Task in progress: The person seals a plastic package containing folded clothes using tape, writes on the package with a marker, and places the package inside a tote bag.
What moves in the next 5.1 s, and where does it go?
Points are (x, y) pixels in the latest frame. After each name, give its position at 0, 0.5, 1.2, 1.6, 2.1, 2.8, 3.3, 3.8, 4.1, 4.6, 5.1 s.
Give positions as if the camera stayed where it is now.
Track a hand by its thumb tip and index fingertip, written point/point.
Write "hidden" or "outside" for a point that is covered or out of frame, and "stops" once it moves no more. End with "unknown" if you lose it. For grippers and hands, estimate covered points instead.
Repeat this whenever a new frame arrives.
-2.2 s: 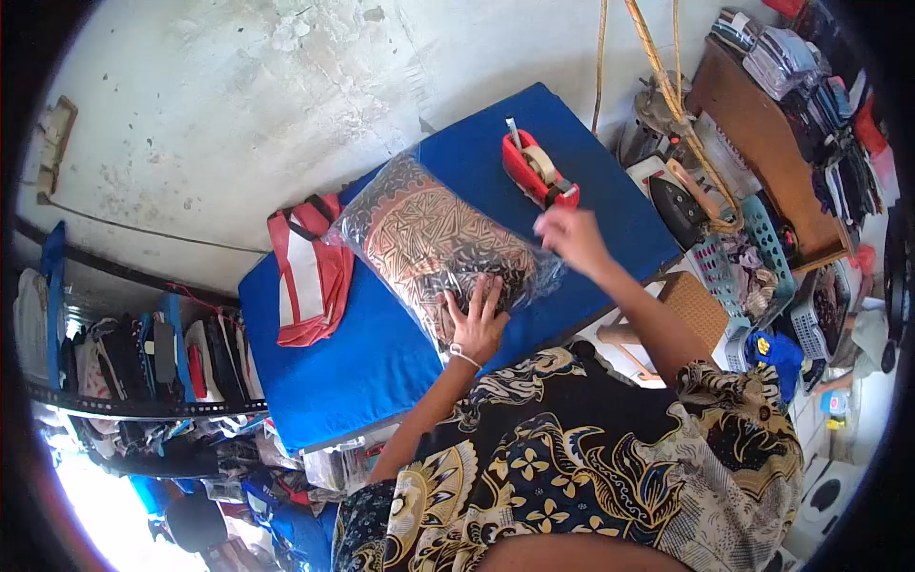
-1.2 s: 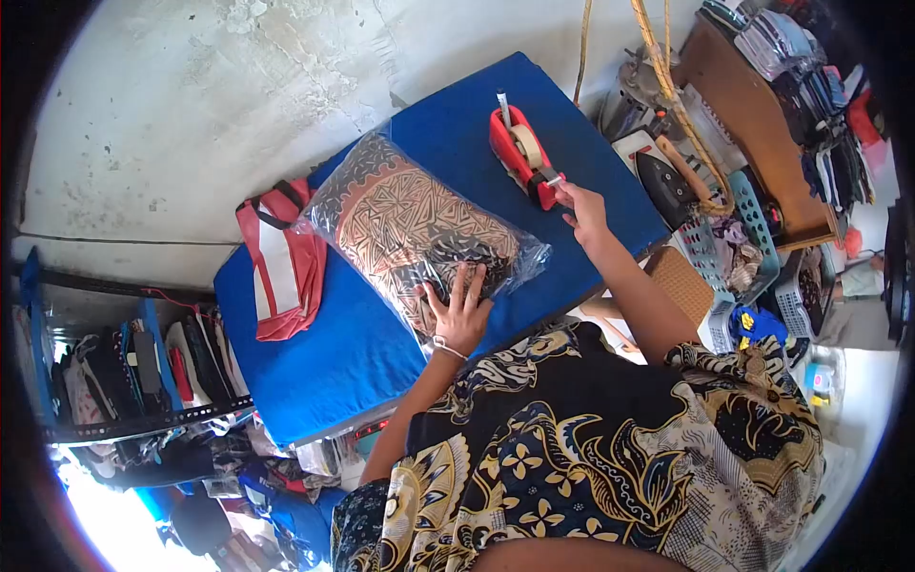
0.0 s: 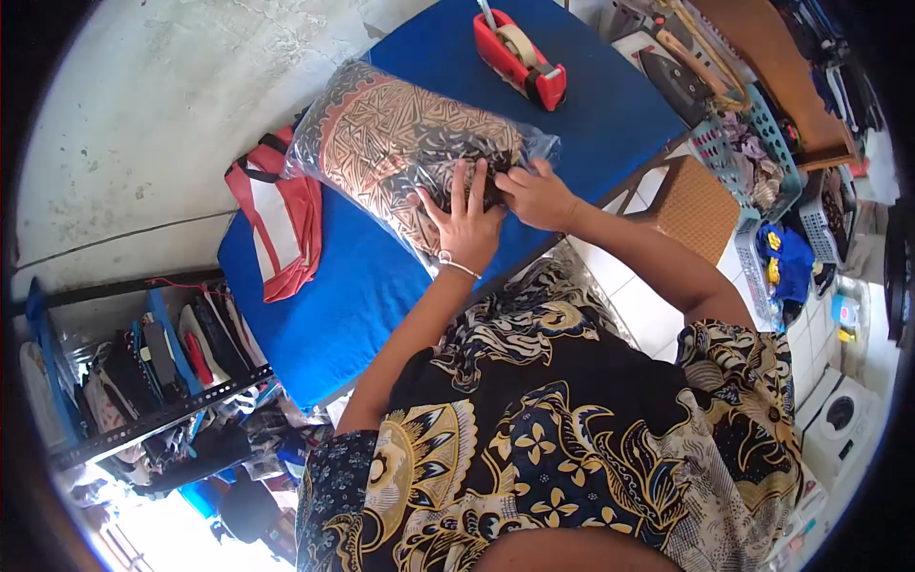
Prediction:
left hand: (502, 216)/(495, 214) (478, 211)/(477, 167) (496, 206)/(464, 151) stops
right hand: (506, 201)/(505, 195) (526, 208)/(529, 205) (542, 218)/(541, 215) (564, 219)/(558, 213) (560, 208)/(540, 199) (529, 218)/(525, 207) (532, 212)/(526, 202) (537, 212)/(533, 208) (551, 214)/(538, 212) (568, 193)/(559, 186) (539, 214)/(541, 210)

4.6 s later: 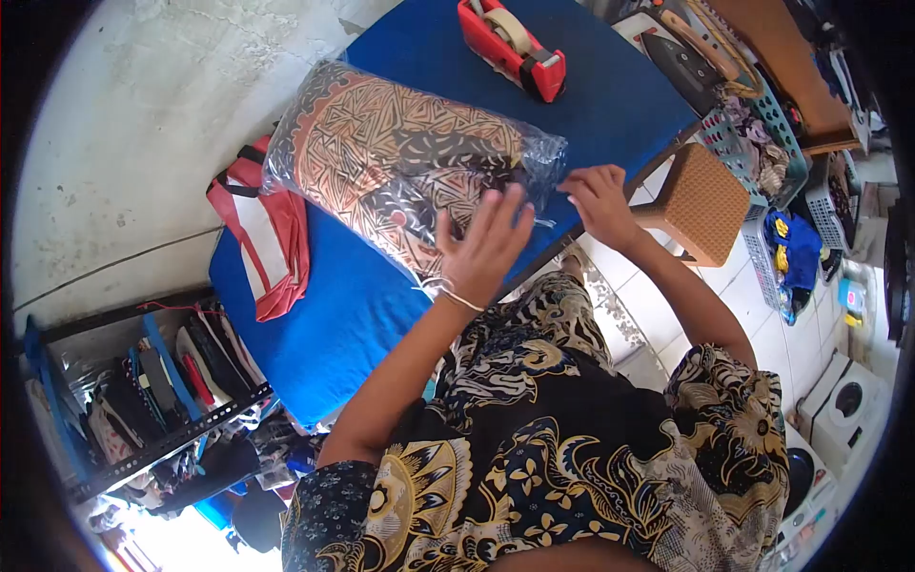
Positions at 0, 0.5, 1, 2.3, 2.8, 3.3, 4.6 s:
left hand: (509, 230)/(514, 208) (529, 238)/(522, 233) (525, 231)/(523, 229) (522, 239)/(523, 230) (492, 220)/(455, 168) (477, 202)/(451, 151) (482, 273)/(483, 272)
right hand: (574, 196)/(564, 189) (542, 218)/(544, 213) (542, 213)/(544, 213) (552, 214)/(546, 199) (539, 224)/(539, 220) (512, 209)/(500, 203) (579, 77)/(583, 86)

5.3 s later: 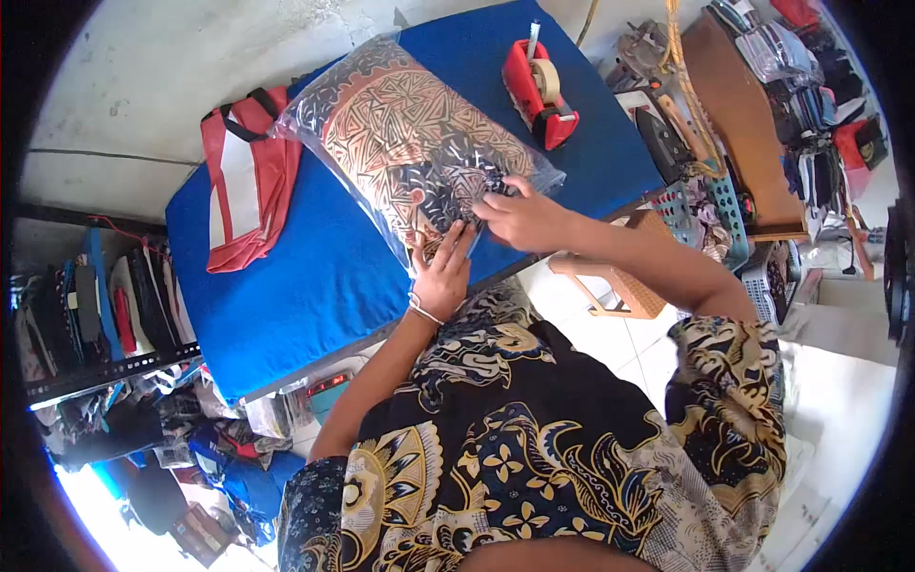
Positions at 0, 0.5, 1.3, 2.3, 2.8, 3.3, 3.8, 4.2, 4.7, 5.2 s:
left hand: (465, 262)/(465, 261) (473, 268)/(468, 267) (450, 235)/(446, 240) (449, 239)/(445, 235) (449, 240)/(446, 239) (482, 219)/(489, 189) (501, 193)/(521, 161) (509, 187)/(524, 159) (512, 192)/(522, 154) (509, 202)/(518, 153)
right hand: (495, 234)/(498, 226) (480, 139)/(495, 121) (586, 124)/(588, 134) (479, 218)/(475, 212) (455, 152)/(482, 145) (552, 192)/(548, 195) (555, 203)/(559, 191) (531, 221)/(525, 214) (534, 212)/(528, 204) (546, 194)/(554, 183)

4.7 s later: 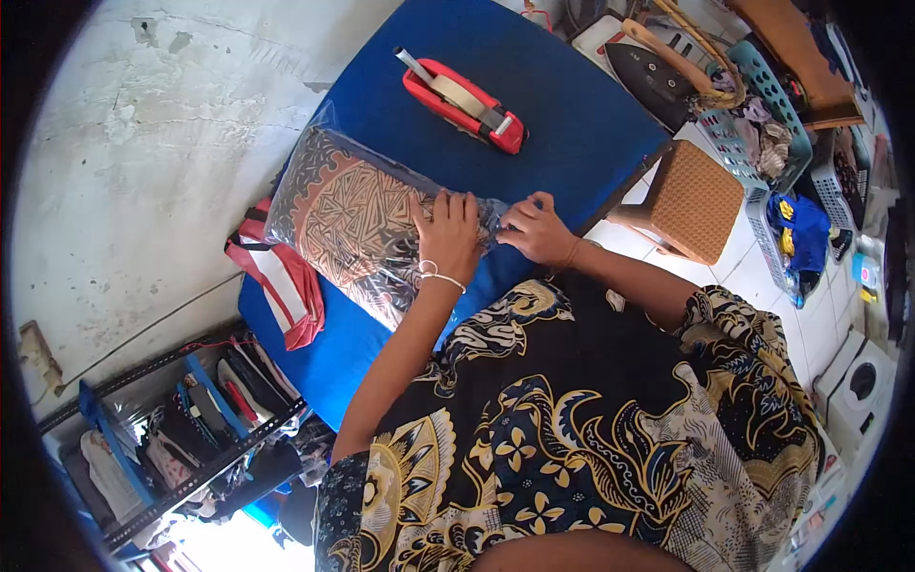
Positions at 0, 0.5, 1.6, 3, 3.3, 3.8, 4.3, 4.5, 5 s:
left hand: (476, 238)/(468, 198) (479, 246)/(465, 198) (479, 236)/(476, 194) (490, 243)/(483, 231) stops
right hand: (510, 244)/(500, 238) (512, 226)/(518, 208) (499, 202)/(502, 202) (493, 234)/(488, 223) (485, 175)/(492, 163) (527, 116)/(527, 128) (509, 206)/(533, 207) (506, 255)/(516, 228) (455, 200)/(468, 189)

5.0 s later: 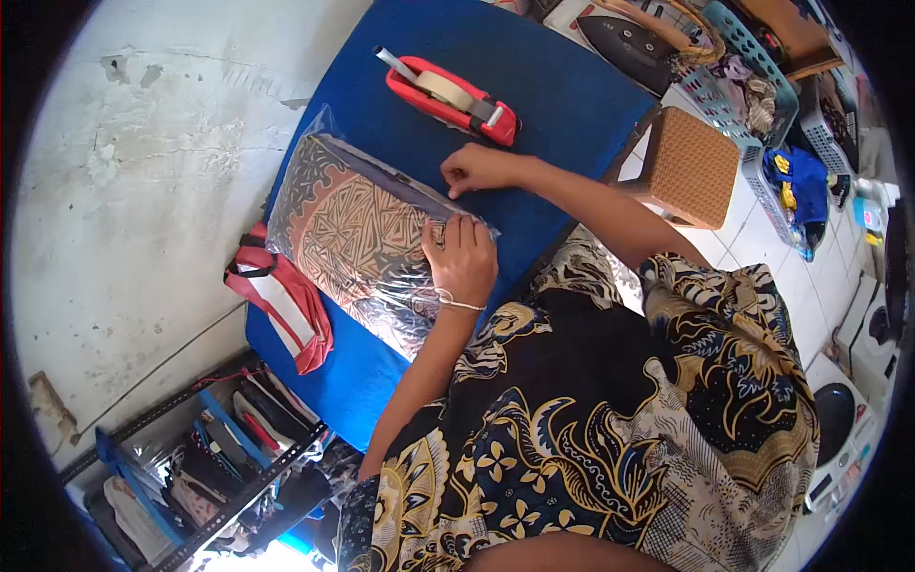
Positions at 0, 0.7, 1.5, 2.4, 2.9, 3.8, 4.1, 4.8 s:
clear plastic package of folded patterned clothes: (362, 240) (362, 240) (362, 240) (362, 240) (372, 250) (377, 259) (375, 268) (385, 268)
left hand: (483, 236)/(476, 228) (487, 248)/(468, 213) (346, 238)/(323, 229) (367, 238)/(328, 234) (368, 295)/(340, 268) (470, 224)/(480, 217) (459, 228)/(481, 204) (453, 224)/(466, 176)
right hand: (448, 197)/(460, 184) (478, 87)/(488, 83) (515, 148)/(544, 161) (449, 182)/(470, 186) (417, 260)/(423, 223) (529, 109)/(542, 132) (522, 147)/(540, 158) (467, 235)/(467, 277)

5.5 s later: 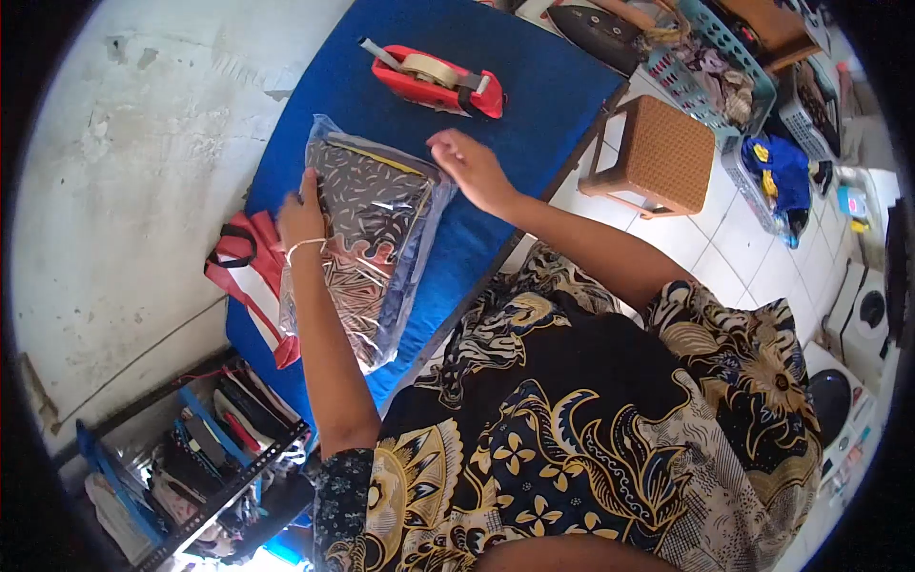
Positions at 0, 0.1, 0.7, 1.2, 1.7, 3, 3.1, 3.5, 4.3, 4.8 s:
clear plastic package of folded patterned clothes: (359, 243) (355, 240) (335, 263) (328, 259) (328, 257) (327, 267) (338, 273) (348, 273) (348, 265) (349, 272)
left hand: (319, 180)/(294, 189) (320, 171)/(302, 182) (464, 254)/(449, 222) (457, 242)/(421, 232) (431, 249)/(401, 233) (422, 314)/(399, 288) (422, 350)/(404, 322) (410, 182)/(400, 147) (464, 231)/(441, 229) (464, 228)/(457, 213)
right hand: (427, 171)/(423, 165) (427, 193)/(426, 180) (468, 75)/(482, 82) (507, 86)/(517, 102) (517, 109)/(530, 126) (396, 168)/(415, 205) (409, 131)/(412, 151) (458, 191)/(450, 179) (478, 215)/(479, 210) (461, 210)/(463, 208)

